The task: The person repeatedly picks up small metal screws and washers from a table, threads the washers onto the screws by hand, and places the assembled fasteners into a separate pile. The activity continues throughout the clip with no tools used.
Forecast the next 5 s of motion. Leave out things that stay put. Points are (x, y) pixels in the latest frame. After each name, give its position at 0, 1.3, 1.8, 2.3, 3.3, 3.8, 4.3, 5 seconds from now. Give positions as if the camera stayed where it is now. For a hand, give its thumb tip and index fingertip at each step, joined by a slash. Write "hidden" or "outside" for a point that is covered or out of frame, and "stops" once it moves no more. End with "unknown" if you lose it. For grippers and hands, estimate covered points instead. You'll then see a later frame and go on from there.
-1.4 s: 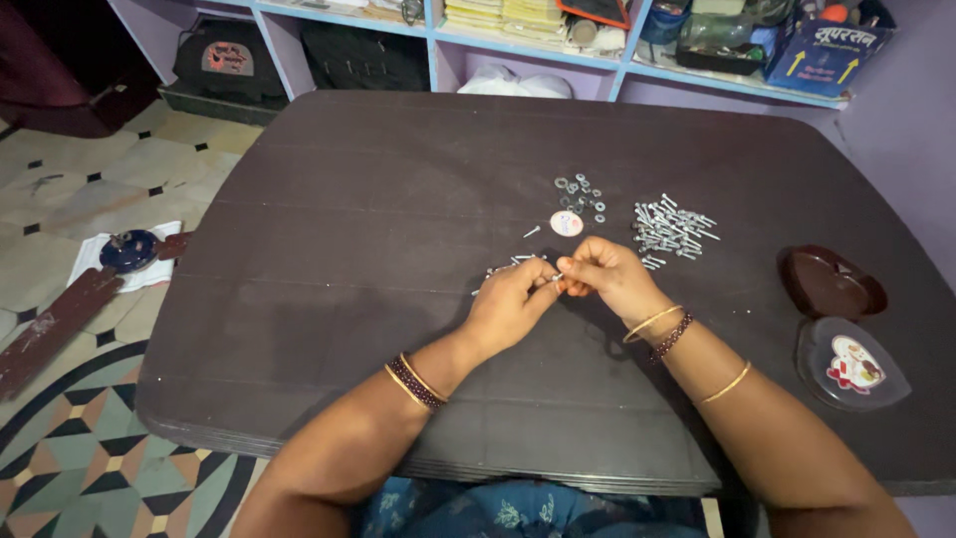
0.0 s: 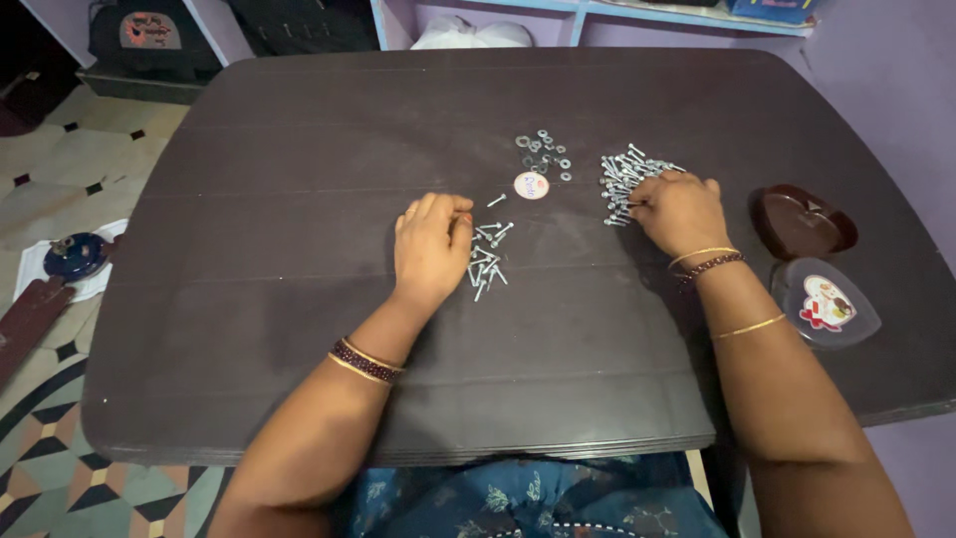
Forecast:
small silver screw: (496, 200) hidden (521, 234) (511, 233) (526, 213) (536, 217) (652, 183) hidden
left hand: (466, 216)/(465, 206) (521, 270)/(487, 213) (515, 257)/(510, 219) (514, 242)/(509, 240) (513, 238)/(508, 233) (521, 243)/(512, 236) (511, 266)/(511, 245) (494, 257)/(503, 238)
right hand: (635, 211)/(634, 201) (541, 254)/(514, 229) (534, 237)/(529, 231) (517, 228)/(513, 217) (532, 225)/(519, 200) (543, 228)/(540, 207) (663, 189)/(650, 182) (561, 232)/(538, 218)

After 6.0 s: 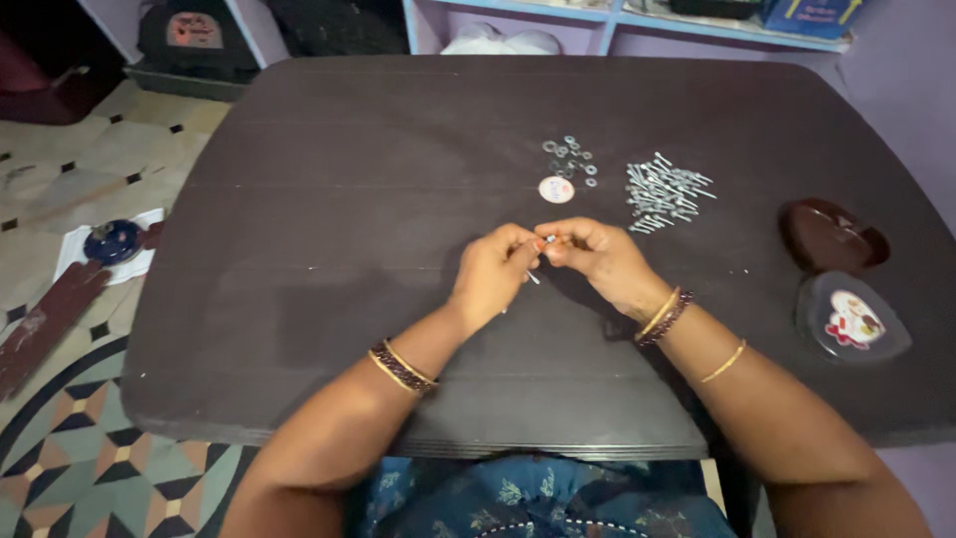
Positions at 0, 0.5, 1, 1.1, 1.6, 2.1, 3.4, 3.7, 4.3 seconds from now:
small silver screw: (548, 239) (661, 164) hidden hidden hidden hidden hidden hidden hidden
left hand: (532, 246)/(534, 248) (535, 259)/(542, 245) (532, 253)/(535, 241) (535, 253)/(538, 243) (538, 254)/(541, 244) (532, 251)/(536, 245) (522, 242)/(528, 232) (508, 242)/(527, 237) (517, 248)/(524, 243)
right hand: (550, 248)/(539, 234) (661, 178)/(661, 157) (824, 210)/(816, 196) (856, 202)/(846, 199) (801, 278)/(791, 266) (721, 229)/(719, 235) (710, 203)/(711, 196) (681, 193)/(685, 185) (551, 249)/(551, 244)

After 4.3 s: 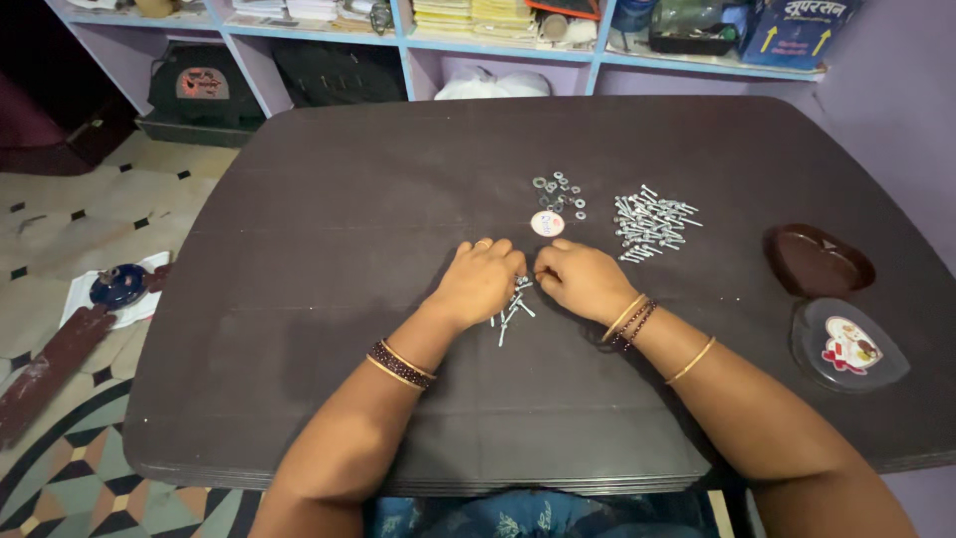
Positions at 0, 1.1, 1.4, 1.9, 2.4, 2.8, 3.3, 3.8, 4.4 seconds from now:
small silver screw: hidden (522, 280) (524, 259) (559, 236) (697, 200) hidden hidden hidden hidden
small silver screw: hidden hidden hidden hidden hidden hidden (524, 289) (527, 256) (525, 255)
left hand: (510, 279)/(517, 274) (518, 284)/(510, 274) (520, 266)/(512, 256) (538, 290)/(536, 269) (531, 304)/(525, 290) (519, 294)/(519, 285) (517, 292)/(514, 292) (519, 263)/(516, 260) (525, 256)/(522, 246)
right hand: (543, 279)/(543, 274) (528, 285)/(527, 275) (529, 268)/(526, 256) (570, 229)/(569, 226) (699, 204)/(694, 193) (699, 213)/(684, 202) (693, 213)/(685, 203) (575, 240)/(570, 225) (531, 268)/(532, 263)

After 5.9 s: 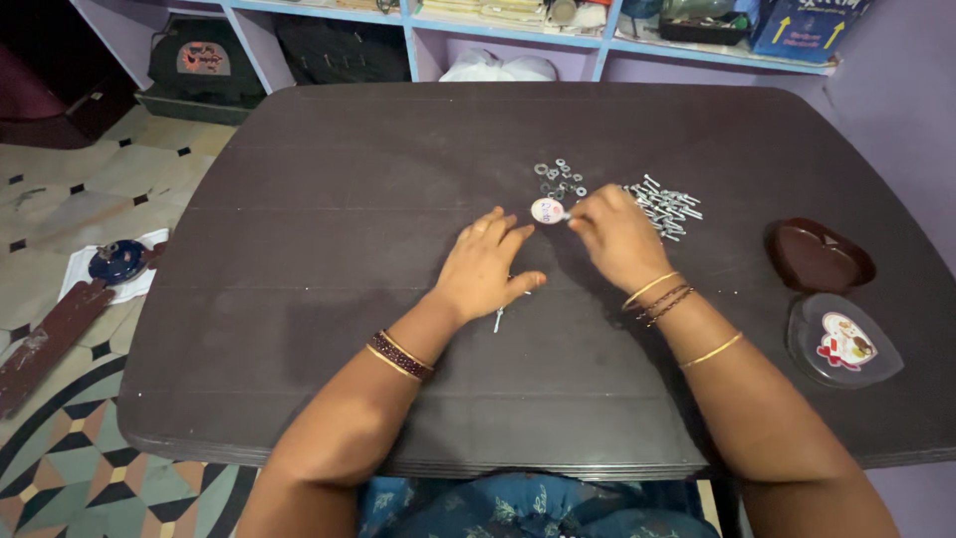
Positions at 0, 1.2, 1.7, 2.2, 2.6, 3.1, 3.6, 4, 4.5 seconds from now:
small silver screw: (568, 217) (714, 182) (695, 196) hidden hidden hidden hidden hidden hidden
small silver screw: hidden hidden hidden (547, 281) (551, 262) (529, 251) (531, 246) stops
left hand: (543, 278)/(529, 224) (566, 314)/(556, 259) (545, 288)/(543, 256) (540, 281)/(541, 274) (542, 265)/(540, 263) (519, 246)/(517, 235) (524, 247)/(529, 227) (536, 255)/(535, 225) (527, 241)/(525, 248)
right hand: (572, 224)/(576, 216) (717, 188)/(725, 187) (701, 200)/(705, 196) (701, 213)/(701, 212) (684, 213)/(691, 207) (537, 260)/(535, 247) (531, 264)/(537, 260) (547, 230)/(548, 259) (539, 243)/(542, 235)

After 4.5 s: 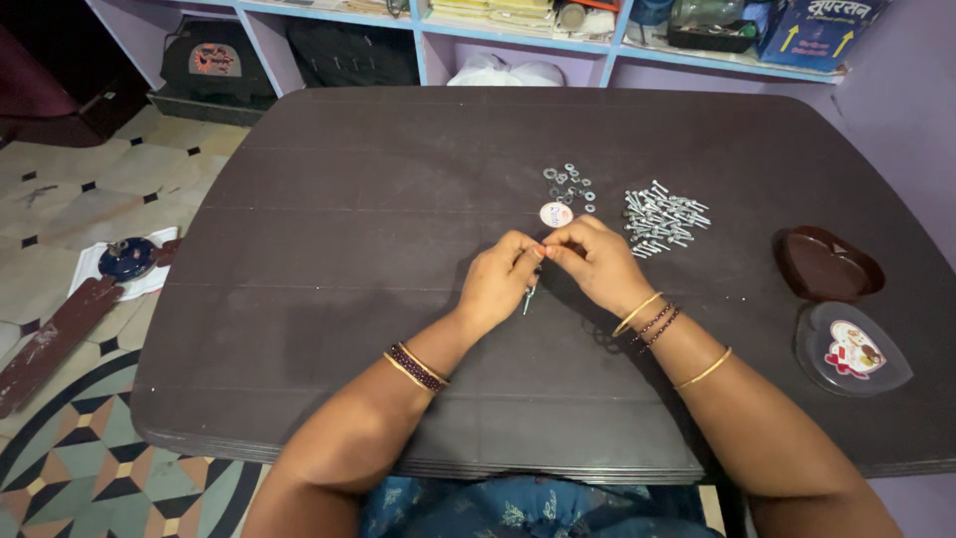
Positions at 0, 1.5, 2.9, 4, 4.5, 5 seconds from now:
small silver screw: (542, 247) (670, 236) hidden hidden hidden hidden
small silver screw: hidden hidden (556, 252) (687, 186) (669, 218) hidden
left hand: (537, 248)/(535, 254) (554, 279)/(551, 274) (551, 268)/(554, 258) (546, 291)/(542, 280) (533, 287)/(535, 284) (545, 281)/(545, 274)
right hand: (549, 250)/(551, 242) (673, 239)/(680, 235) (553, 255)/(556, 244) (688, 193)/(686, 178) (678, 236)/(674, 225) (673, 243)/(667, 232)

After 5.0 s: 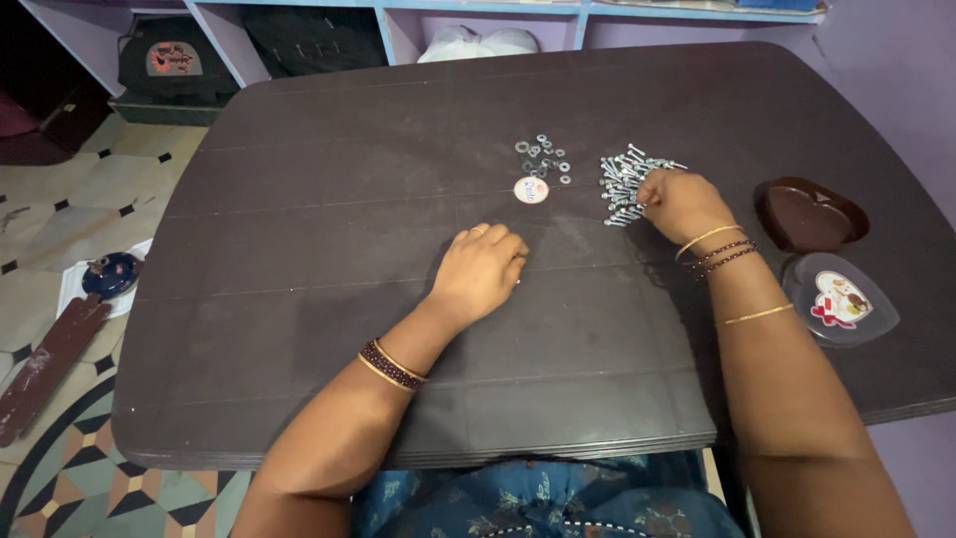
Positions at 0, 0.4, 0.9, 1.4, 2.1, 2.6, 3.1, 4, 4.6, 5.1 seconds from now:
small silver screw: hidden hidden hidden (518, 242) (523, 242) (551, 227) (661, 162) (633, 210) (632, 207) hidden
left hand: (520, 261)/(520, 254) (519, 260)/(519, 253) (520, 262)/(522, 253) (524, 245)/(516, 237) (521, 242)/(518, 240) (522, 270)/(512, 251) (506, 265)/(510, 251) (514, 247)/(523, 241) (517, 248)/(526, 244) (524, 240)/(525, 226)
right hand: (650, 210)/(643, 199) (643, 215)/(639, 208) (633, 214)/(627, 207) (542, 263)/(546, 248) (526, 248)/(517, 223) (556, 240)/(547, 222) (663, 169)/(660, 153) (637, 218)/(635, 206) (636, 216)/(632, 199) (592, 214)/(595, 199)

